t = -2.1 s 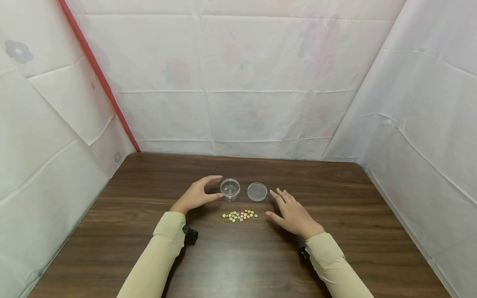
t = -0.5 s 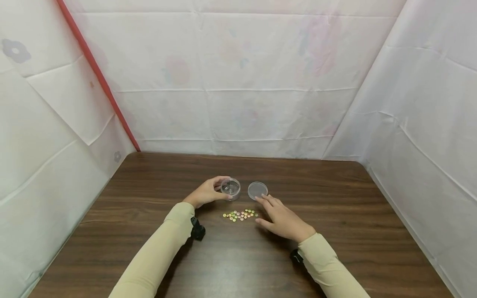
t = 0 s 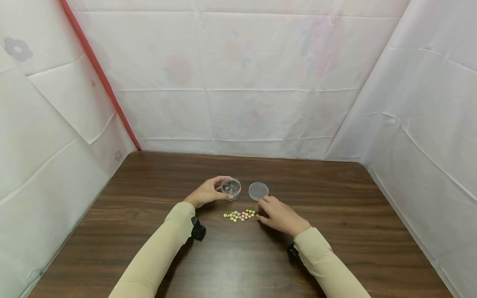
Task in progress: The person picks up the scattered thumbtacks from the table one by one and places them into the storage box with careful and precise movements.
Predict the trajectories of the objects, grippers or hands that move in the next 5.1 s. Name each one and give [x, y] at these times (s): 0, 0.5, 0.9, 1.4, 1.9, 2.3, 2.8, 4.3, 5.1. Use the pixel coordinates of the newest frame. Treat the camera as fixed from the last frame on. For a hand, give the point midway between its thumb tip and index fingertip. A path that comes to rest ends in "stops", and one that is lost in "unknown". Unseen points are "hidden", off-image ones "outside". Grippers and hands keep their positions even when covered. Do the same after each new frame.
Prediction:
green thumbtack: [257, 215] [257, 214] [257, 212] [255, 204] [247, 191] [239, 186] [235, 186] hidden hidden
right hand: [252, 217] [251, 217] [252, 213] [249, 206] [241, 193] [233, 189] [228, 188] [248, 212] [249, 210]

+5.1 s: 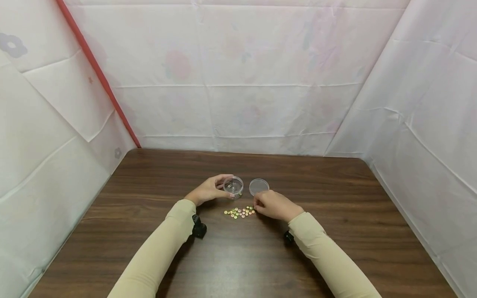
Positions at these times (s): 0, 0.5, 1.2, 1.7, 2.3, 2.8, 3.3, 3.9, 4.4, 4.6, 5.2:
yellow-green thumbtack: [254, 208] [251, 202] [240, 185] [236, 183] hidden hidden hidden hidden hidden hidden hidden
right hand: [249, 208] [246, 201] [234, 186] [230, 184] [231, 183] [239, 188] [245, 203] [247, 213] stops

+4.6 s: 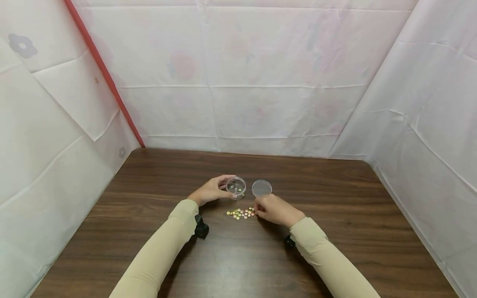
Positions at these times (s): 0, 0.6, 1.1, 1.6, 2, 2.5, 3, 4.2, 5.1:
orange thumbtack: [256, 213] [256, 211] [253, 205] [248, 192] [244, 189] [238, 187] hidden hidden hidden
right hand: [250, 213] [250, 212] [248, 206] [242, 192] [237, 190] [233, 188] [235, 186] [247, 208] [249, 208]

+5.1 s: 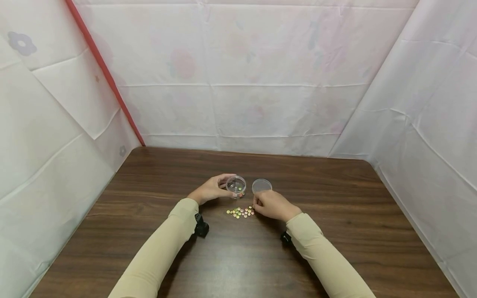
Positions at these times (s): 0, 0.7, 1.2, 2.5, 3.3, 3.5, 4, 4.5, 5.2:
yellow-green thumbtack: [253, 206] [252, 202] [247, 193] [236, 187] hidden hidden hidden hidden hidden
right hand: [249, 207] [247, 202] [241, 194] [229, 188] [237, 193] [240, 197] [245, 208] [247, 213] [247, 213]

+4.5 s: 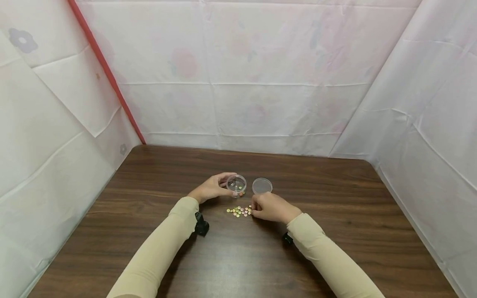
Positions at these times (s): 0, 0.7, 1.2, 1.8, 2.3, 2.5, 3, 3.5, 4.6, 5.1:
yellow thumbtack: [252, 212] [253, 212] [253, 210] [250, 202] [247, 191] [245, 187] [240, 184] [241, 184] hidden hidden
right hand: [247, 212] [247, 212] [248, 211] [245, 203] [240, 192] [238, 188] [234, 187] [234, 185] [243, 202] [243, 206]

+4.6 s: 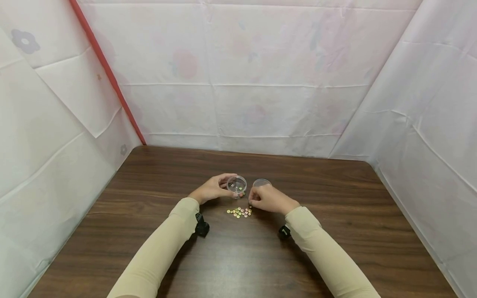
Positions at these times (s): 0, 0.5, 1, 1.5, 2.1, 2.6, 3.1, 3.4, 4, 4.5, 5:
yellow thumbtack: [250, 206] [250, 206] [250, 206] [250, 205] [249, 200] [245, 189] [242, 186] [242, 185] [240, 185] [240, 185] hidden
right hand: [243, 203] [243, 207] [244, 208] [243, 207] [243, 202] [239, 190] [236, 187] [235, 187] [234, 187] [234, 186] [240, 188]

